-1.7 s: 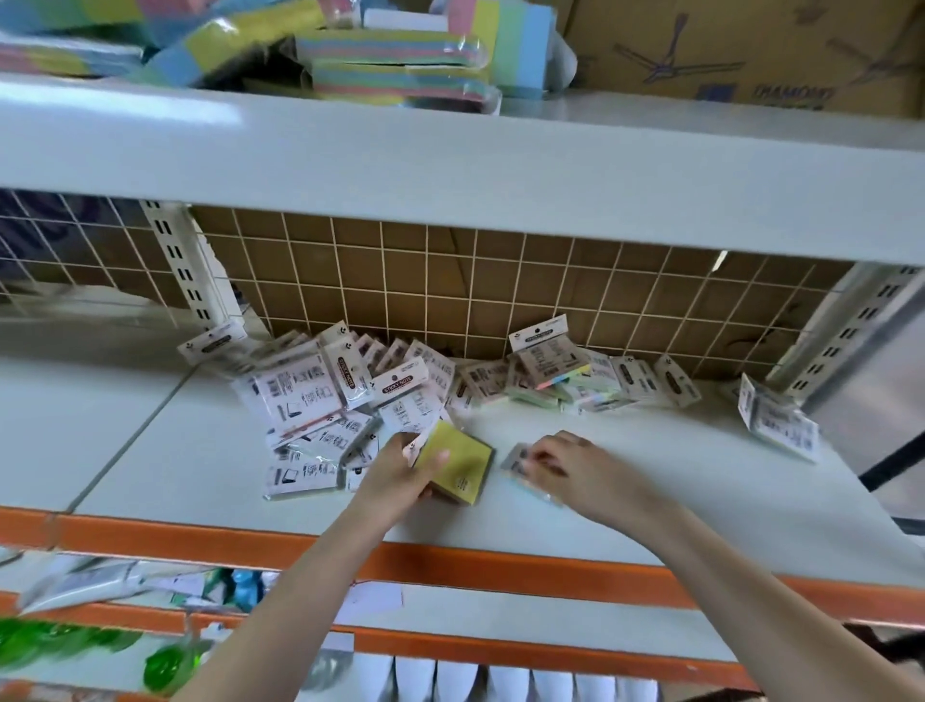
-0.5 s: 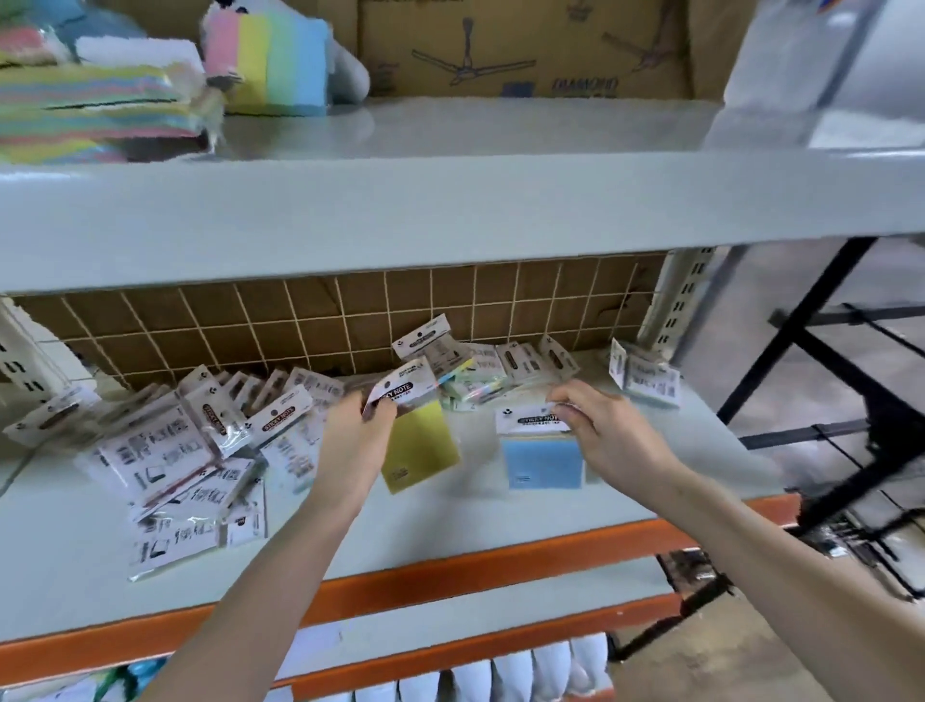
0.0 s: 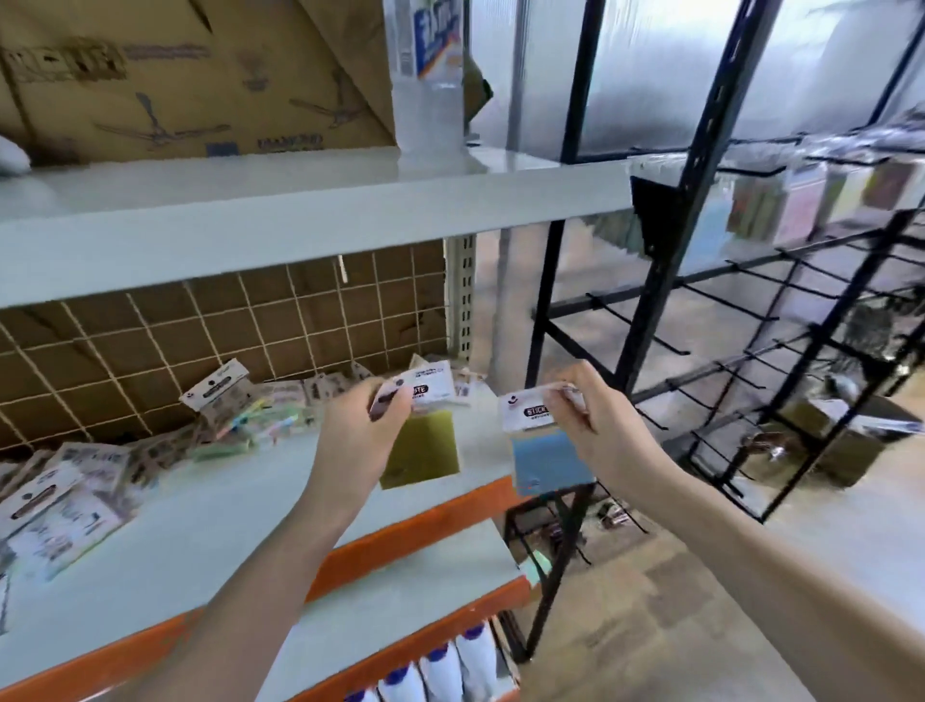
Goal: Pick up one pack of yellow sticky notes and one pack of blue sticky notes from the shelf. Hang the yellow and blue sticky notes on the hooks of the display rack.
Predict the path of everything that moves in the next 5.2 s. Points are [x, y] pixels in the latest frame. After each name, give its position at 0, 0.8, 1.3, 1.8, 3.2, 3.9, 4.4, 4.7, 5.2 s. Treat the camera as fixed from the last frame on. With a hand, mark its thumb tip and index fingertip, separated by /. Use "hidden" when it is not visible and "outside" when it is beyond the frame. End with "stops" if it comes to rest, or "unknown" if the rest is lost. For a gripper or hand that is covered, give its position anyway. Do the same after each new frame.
yellow sticky note pack: [419, 431] [829, 355] [795, 285] [828, 262] [730, 259] [897, 262] outside outside outside
blue sticky note pack: [548, 446] [906, 393] [854, 273] [779, 228] [710, 223] [702, 222] stops
left hand: [407, 382]/[408, 412] [831, 305]/[836, 325] [788, 233]/[811, 226] [832, 184]/[795, 195] [720, 173]/[699, 191] [912, 181]/[863, 208] outside outside outside
right hand: [541, 390]/[548, 404] [922, 336]/outside [884, 205]/[879, 217] [786, 155]/[790, 170] [720, 164]/[717, 162] [856, 228]/[856, 246] outside outside outside

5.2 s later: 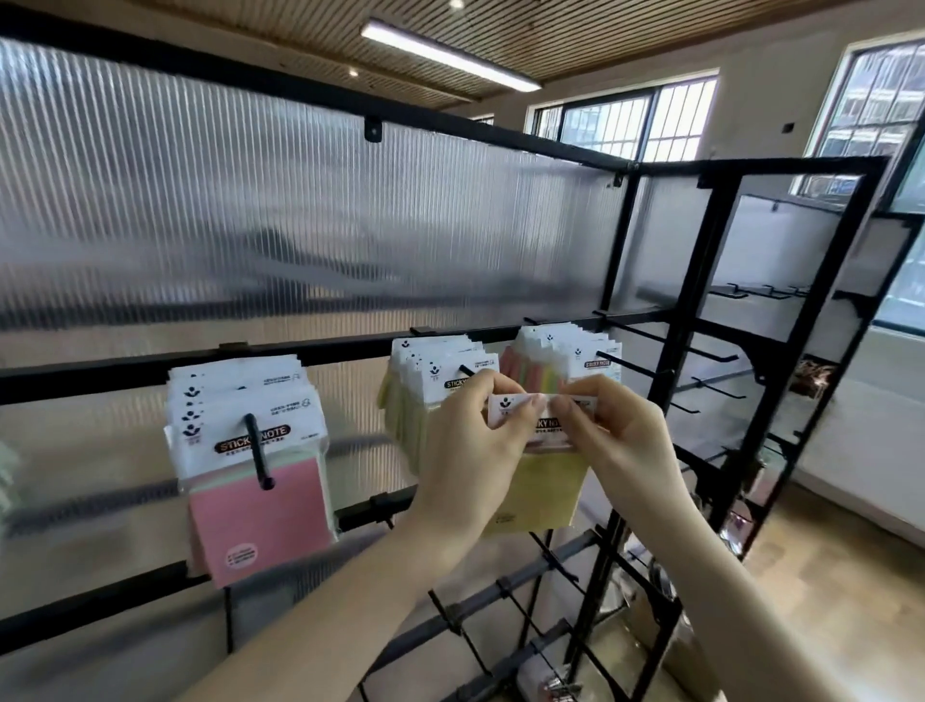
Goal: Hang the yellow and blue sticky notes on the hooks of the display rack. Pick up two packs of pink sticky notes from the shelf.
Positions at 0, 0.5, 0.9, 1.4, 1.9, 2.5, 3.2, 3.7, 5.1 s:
yellow sticky note pack: [538, 470] [528, 456] [477, 431] [477, 426] [470, 433] stops
left hand: [546, 389]/[532, 403] [513, 395]/[514, 406] [450, 384]/[424, 367] [443, 395]/[414, 409] [342, 628]/[355, 619] unknown
right hand: [548, 400]/[546, 408] [529, 400]/[522, 407] [472, 405]/[489, 351] [468, 405]/[482, 366] [448, 550]/[445, 550] unknown

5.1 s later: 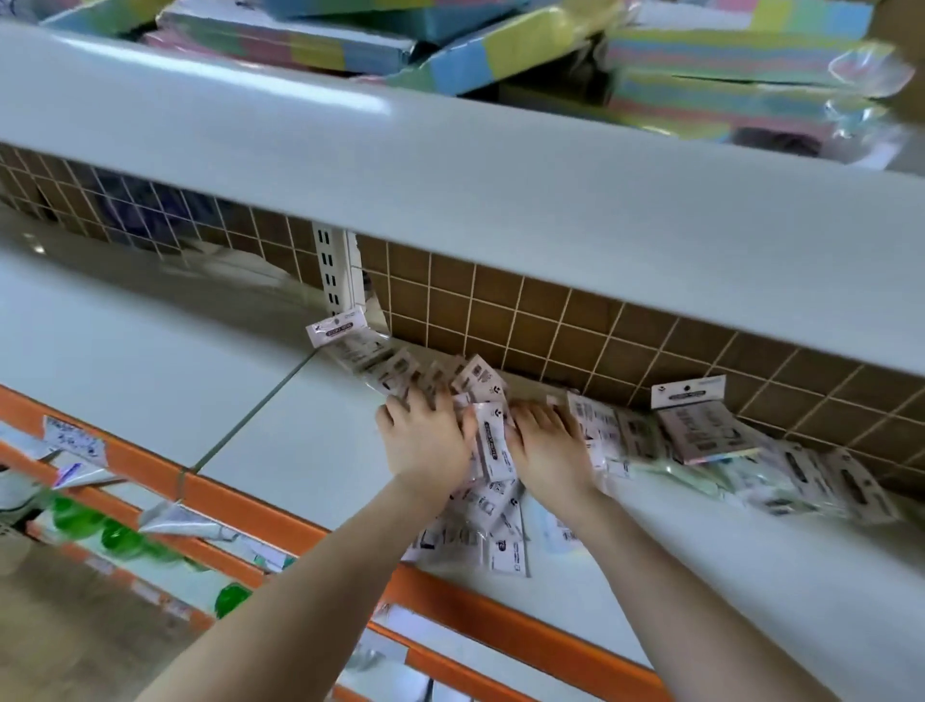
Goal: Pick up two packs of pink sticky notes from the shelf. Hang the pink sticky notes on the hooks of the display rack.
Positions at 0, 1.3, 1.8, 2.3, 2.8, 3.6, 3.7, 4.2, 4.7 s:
pink sticky note pack: hidden [506, 437] [553, 451] [744, 528] outside hidden hidden hidden hidden
pink sticky note pack: [494, 439] [571, 471] [659, 479] outside outside hidden hidden hidden hidden
left hand: [463, 412]/[438, 406] [497, 428]/[498, 456] [563, 414]/[559, 419] [776, 484]/[773, 475] outside unknown
right hand: [511, 424]/[513, 412] [610, 491]/[580, 448] [688, 430]/[686, 427] outside/[891, 507] outside unknown

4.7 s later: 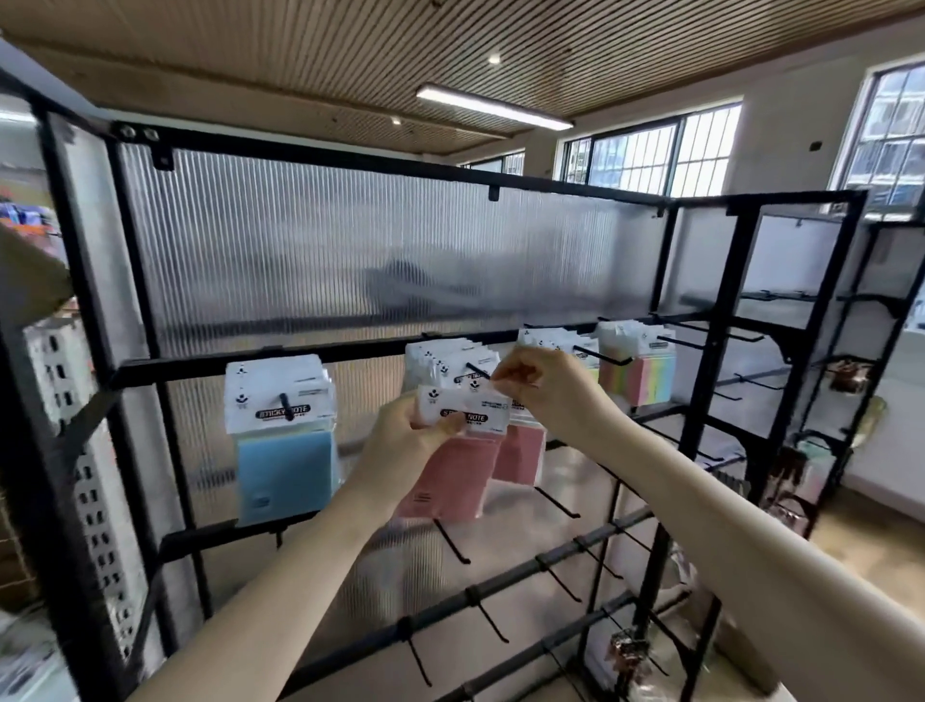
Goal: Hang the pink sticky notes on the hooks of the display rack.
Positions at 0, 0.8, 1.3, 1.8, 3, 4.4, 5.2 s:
pink sticky note pack: [455, 460] [462, 440] [446, 431] [525, 427] [510, 435] [482, 425] hidden
pink sticky note pack: [522, 437] [506, 416] [480, 412] hidden hidden hidden hidden
left hand: [472, 412]/[466, 406] [466, 399]/[458, 396] [440, 393]/[435, 391] [518, 380]/[514, 371] [500, 380]/[481, 386] [343, 685]/[336, 655] unknown
right hand: [491, 380]/[490, 379] [482, 372]/[474, 371] [467, 354]/[458, 334] [548, 326]/[514, 359] [497, 380]/[505, 380] [441, 573]/[435, 586] outside

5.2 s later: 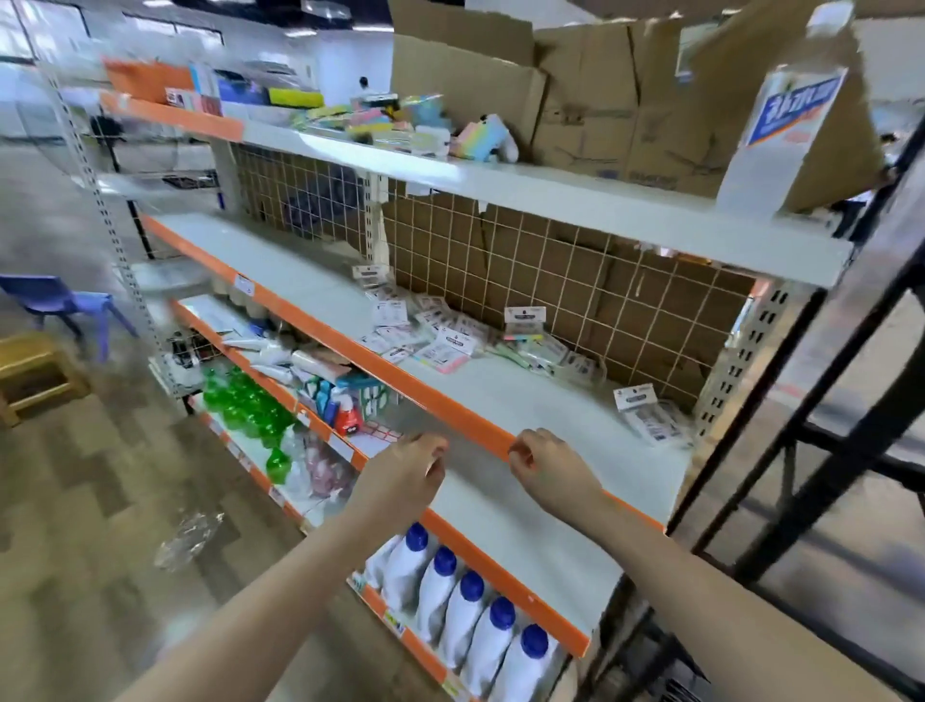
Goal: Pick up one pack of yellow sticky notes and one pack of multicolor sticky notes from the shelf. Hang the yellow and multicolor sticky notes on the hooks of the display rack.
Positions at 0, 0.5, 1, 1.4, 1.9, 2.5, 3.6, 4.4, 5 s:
yellow sticky note pack: [399, 340] [399, 340] [399, 340] [413, 344] [418, 314] [435, 345] [469, 325] [664, 450] outside
multicolor striped sticky note pack: [445, 350] [445, 350] [445, 350] [443, 355] [455, 332] [475, 342] [513, 352] [733, 525] outside
left hand: [437, 453]/[448, 439] [399, 362]/[406, 361] [399, 330]/[406, 319] [411, 351]/[407, 326] [413, 301]/[410, 307] [436, 339]/[432, 329] [479, 307]/[476, 305] [704, 397]/[691, 421] outside
right hand: [515, 451]/[515, 458] [451, 357]/[448, 361] [446, 346]/[470, 332] [455, 352]/[458, 356] [477, 320]/[473, 312] [487, 330]/[489, 329] [536, 342]/[541, 338] [811, 481]/[796, 483] outside

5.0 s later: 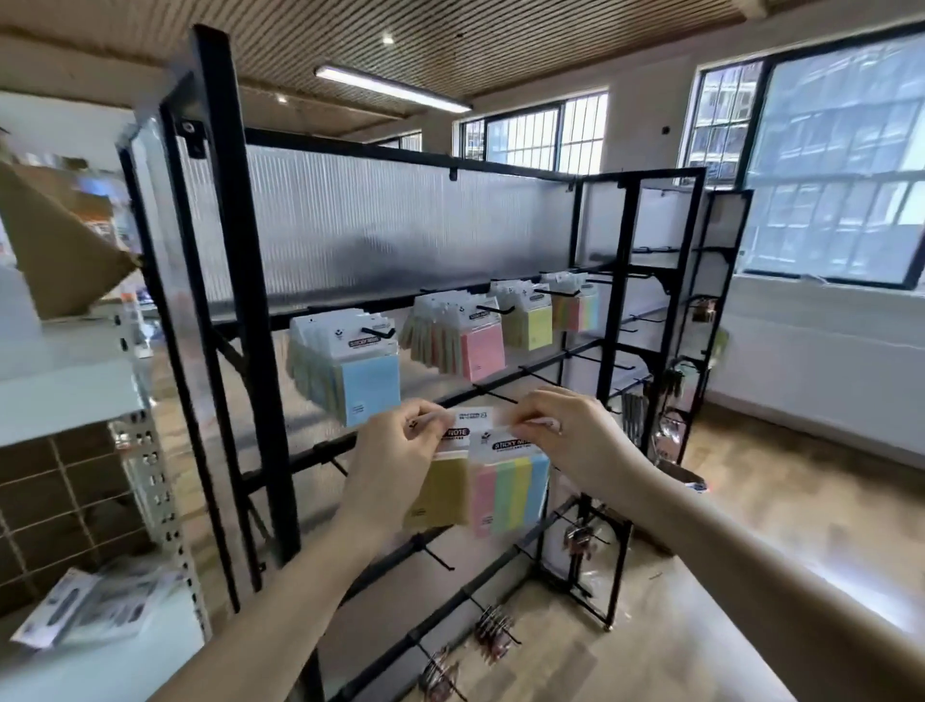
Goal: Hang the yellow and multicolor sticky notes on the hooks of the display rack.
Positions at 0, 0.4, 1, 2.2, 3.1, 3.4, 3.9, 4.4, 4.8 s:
yellow sticky note pack: [439, 478] [524, 396] [591, 339] [555, 329] [537, 321] stops
multicolor striped sticky note pack: [507, 479] [572, 388] [632, 334] [589, 316] [597, 309] [650, 297] [634, 305] [615, 306] [599, 302]
left hand: [452, 412]/[459, 427] [532, 350]/[542, 355] [606, 297]/[605, 296] [557, 293]/[563, 290] [577, 256]/[573, 255] [630, 267]/[623, 254] [615, 278]/[613, 282] [597, 279]/[591, 280] [582, 281]/[574, 280]
right hand: [510, 427]/[505, 425] [571, 355]/[569, 352] [616, 312]/[612, 310] [559, 293]/[568, 293] [575, 281]/[569, 281] [622, 268]/[618, 266] [619, 278]/[619, 279] [604, 280]/[600, 280] [596, 288]/[584, 277]

